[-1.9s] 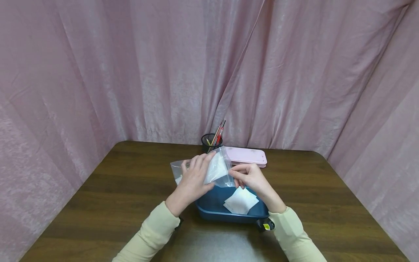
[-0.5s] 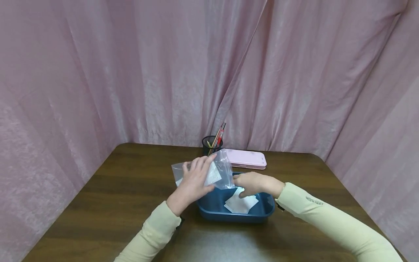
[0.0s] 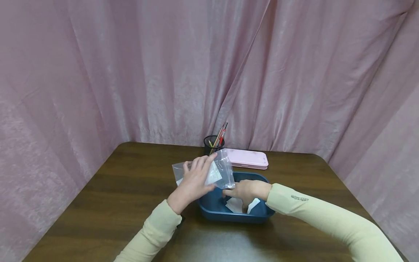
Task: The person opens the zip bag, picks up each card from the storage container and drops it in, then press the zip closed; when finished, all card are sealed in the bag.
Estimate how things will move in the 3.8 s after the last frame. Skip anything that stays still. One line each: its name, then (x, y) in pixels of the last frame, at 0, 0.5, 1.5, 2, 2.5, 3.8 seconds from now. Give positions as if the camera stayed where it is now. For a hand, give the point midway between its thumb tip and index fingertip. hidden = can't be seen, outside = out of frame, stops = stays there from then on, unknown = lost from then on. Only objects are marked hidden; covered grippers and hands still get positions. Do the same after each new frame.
white paper card: (243, 202) (244, 202) (241, 188) (236, 178) (241, 167) (241, 157)
right hand: (231, 205) (232, 205) (235, 179) (242, 172) (250, 164) (253, 153)

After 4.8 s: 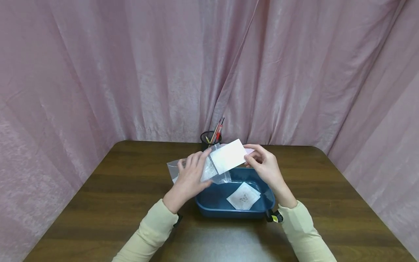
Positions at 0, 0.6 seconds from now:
white paper card: (228, 156) (217, 163)
right hand: (242, 152) (228, 160)

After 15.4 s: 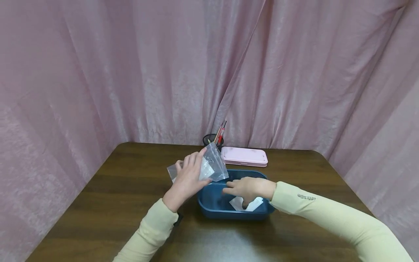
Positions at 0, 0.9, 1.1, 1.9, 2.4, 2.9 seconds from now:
white card with drawing: (246, 201) (245, 202) (244, 201) (239, 192) (241, 182) (245, 168)
right hand: (231, 201) (229, 202) (228, 199) (235, 186) (247, 175) (252, 159)

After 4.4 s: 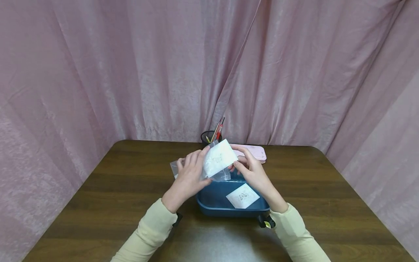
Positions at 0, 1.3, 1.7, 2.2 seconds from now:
white card with drawing: (220, 158) (214, 163) (206, 170) hidden
right hand: (230, 154) (223, 161) (222, 167) (227, 164)

